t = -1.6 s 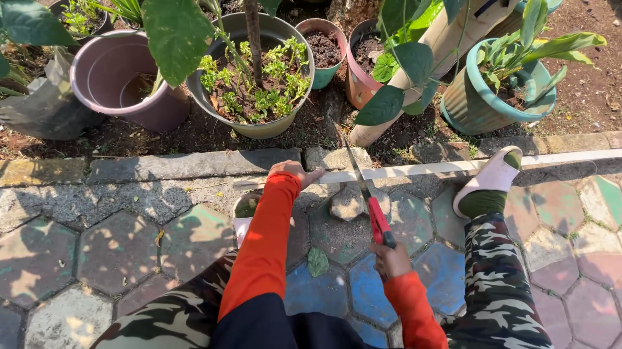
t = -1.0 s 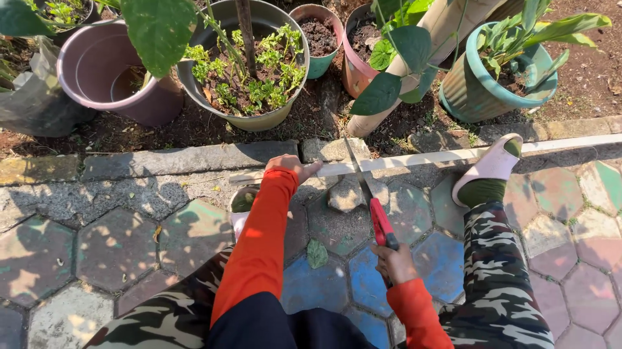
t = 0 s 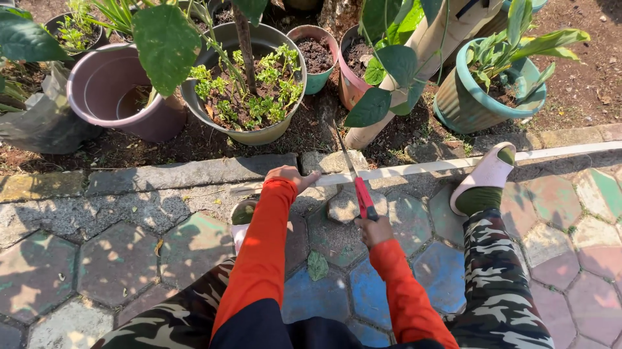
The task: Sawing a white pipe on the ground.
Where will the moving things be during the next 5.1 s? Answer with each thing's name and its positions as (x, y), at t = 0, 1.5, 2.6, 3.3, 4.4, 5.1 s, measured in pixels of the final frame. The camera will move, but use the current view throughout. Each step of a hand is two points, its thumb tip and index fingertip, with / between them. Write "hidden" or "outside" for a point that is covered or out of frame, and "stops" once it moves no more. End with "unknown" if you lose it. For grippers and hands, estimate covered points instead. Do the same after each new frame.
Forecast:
hand saw with red and black handle: (359, 182) (365, 210) (365, 194) (369, 212) (355, 185) (363, 206)
left hand: (320, 174)/(293, 189) (325, 193)/(292, 190) (327, 191)/(292, 188) (327, 198)/(294, 191) (324, 195)/(291, 195) (324, 193)/(292, 191)
right hand: (356, 220)/(363, 222) (367, 251)/(378, 261) (367, 225)/(375, 232) (372, 248)/(381, 258) (357, 226)/(366, 231) (366, 248)/(375, 253)

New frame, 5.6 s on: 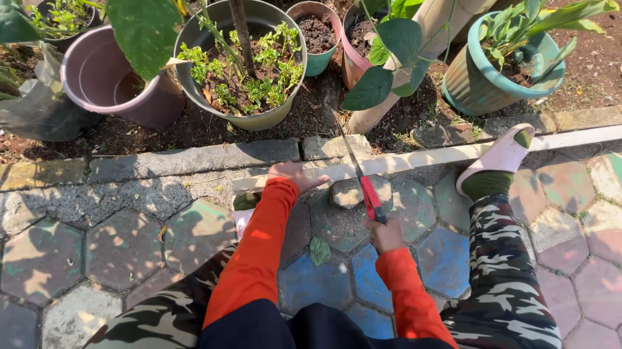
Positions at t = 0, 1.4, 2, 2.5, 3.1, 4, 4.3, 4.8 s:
hand saw with red and black handle: (364, 181) (362, 171) (368, 182) (371, 195) (361, 170) (361, 170) (371, 190) (371, 189)
right hand: (368, 225)/(376, 232) (362, 207)/(369, 213) (365, 215)/(373, 217) (375, 235)/(380, 220) (364, 211)/(370, 217) (362, 213)/(368, 217) (374, 232)/(383, 237) (372, 229)/(378, 234)

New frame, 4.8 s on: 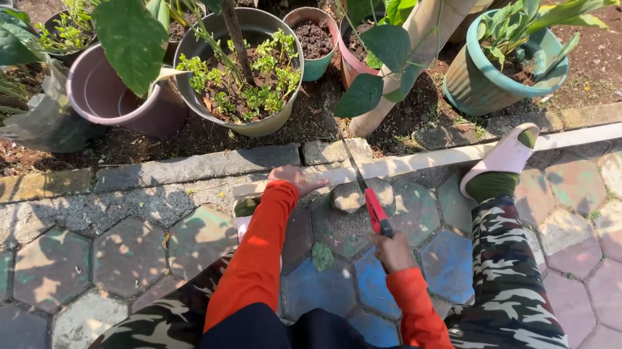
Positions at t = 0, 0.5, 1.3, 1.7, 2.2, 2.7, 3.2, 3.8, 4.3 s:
hand saw with red and black handle: (368, 193) (363, 173) (377, 198) (376, 198) (363, 175) (370, 187) (376, 192) (375, 202) (370, 195)
right hand: (370, 233)/(377, 238) (365, 215)/(370, 219) (382, 243)/(391, 249) (381, 242)/(386, 250) (368, 216)/(380, 212) (376, 234)/(385, 241) (387, 243)/(383, 244) (382, 245)/(391, 252) (376, 236)/(381, 243)

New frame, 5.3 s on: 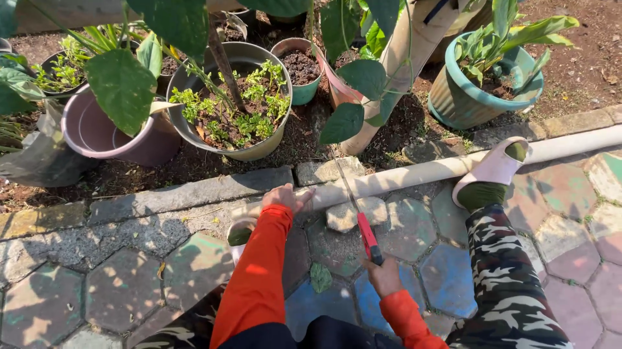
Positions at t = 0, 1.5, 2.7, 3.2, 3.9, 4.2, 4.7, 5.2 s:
hand saw with red and black handle: (361, 217) (364, 235) (353, 207) (351, 209) (363, 236) (364, 223) (358, 223) (346, 227)
long white pipe: (428, 172) (420, 170) (413, 170) (413, 169) (413, 168) (413, 167) (435, 167) (433, 172)
left hand: (313, 191)/(289, 193) (311, 192)/(287, 206) (312, 192)/(287, 209) (312, 191)/(287, 204) (309, 190)/(283, 203) (307, 188)/(283, 203) (310, 190)/(285, 199) (295, 193)/(270, 202)
right hand: (362, 256)/(368, 264) (369, 276)/(378, 290) (356, 243)/(362, 251) (355, 251)/(360, 255) (366, 283)/(372, 289) (372, 277)/(382, 285) (366, 264)/(373, 270) (354, 270)/(359, 276)

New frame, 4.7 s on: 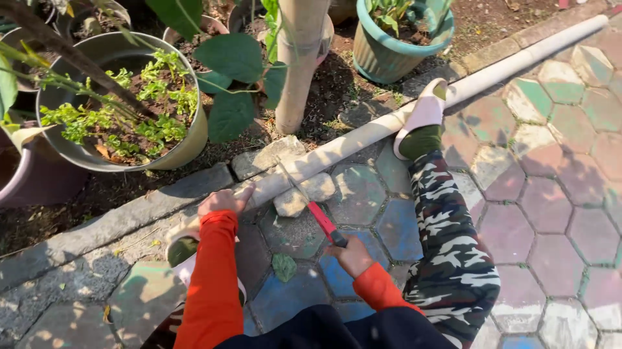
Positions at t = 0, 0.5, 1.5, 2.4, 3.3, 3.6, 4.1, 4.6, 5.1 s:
hand saw with red and black handle: (312, 206) (300, 213) (305, 207) (310, 207) (312, 207) (306, 196) (314, 211) (307, 198) (295, 180)
long white pipe: (374, 131) (375, 135) (357, 138) (364, 142) (362, 142) (361, 141) (365, 149) (362, 143) (362, 137)
left hand: (254, 185)/(232, 199) (240, 191)/(217, 206) (249, 181)/(241, 199) (256, 185)/(249, 204) (254, 186)/(248, 203) (252, 198)/(251, 190) (247, 197)/(248, 191) (252, 195)/(252, 199) (248, 199)/(251, 193)
right hand: (328, 245)/(336, 248) (316, 255)/(323, 258) (316, 246)/(321, 247) (321, 246)/(329, 253) (324, 246)/(328, 249) (322, 248)/(331, 256) (323, 250)/(330, 251) (319, 240)/(327, 245) (306, 219)/(313, 222)

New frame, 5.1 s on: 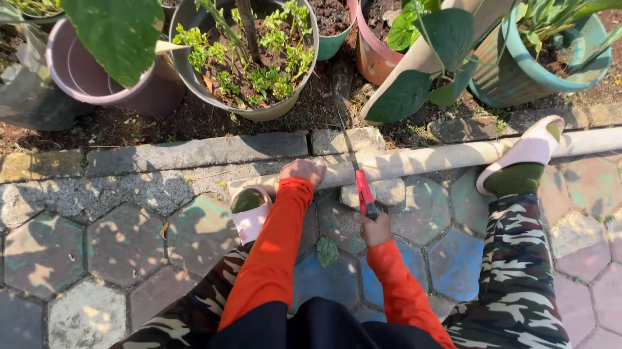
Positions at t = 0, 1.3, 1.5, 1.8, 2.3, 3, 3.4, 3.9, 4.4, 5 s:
hand saw with red and black handle: (359, 174) (346, 179) (353, 202) (357, 200) (354, 196) (368, 200) (364, 210) (379, 212) (373, 212) (365, 199)
long white pipe: (442, 157) (428, 159) (424, 158) (425, 156) (435, 160) (441, 163) (438, 160) (440, 163) (443, 164) (445, 165)
left hand: (312, 176)/(314, 172) (307, 165)/(299, 173) (300, 171)/(304, 169) (301, 170)/(303, 166) (308, 171)/(307, 168) (317, 165)/(307, 179) (316, 169)/(313, 172) (324, 167)/(311, 177) (320, 169)/(308, 180) (323, 167)/(315, 176)
right hand: (356, 214)/(361, 219) (345, 219)/(351, 221) (354, 245)/(358, 250) (360, 254)/(366, 261) (355, 243)/(360, 249) (368, 253)/(374, 262) (366, 257)/(372, 263) (379, 258)/(386, 265) (373, 258)/(380, 267) (364, 245)/(368, 249)

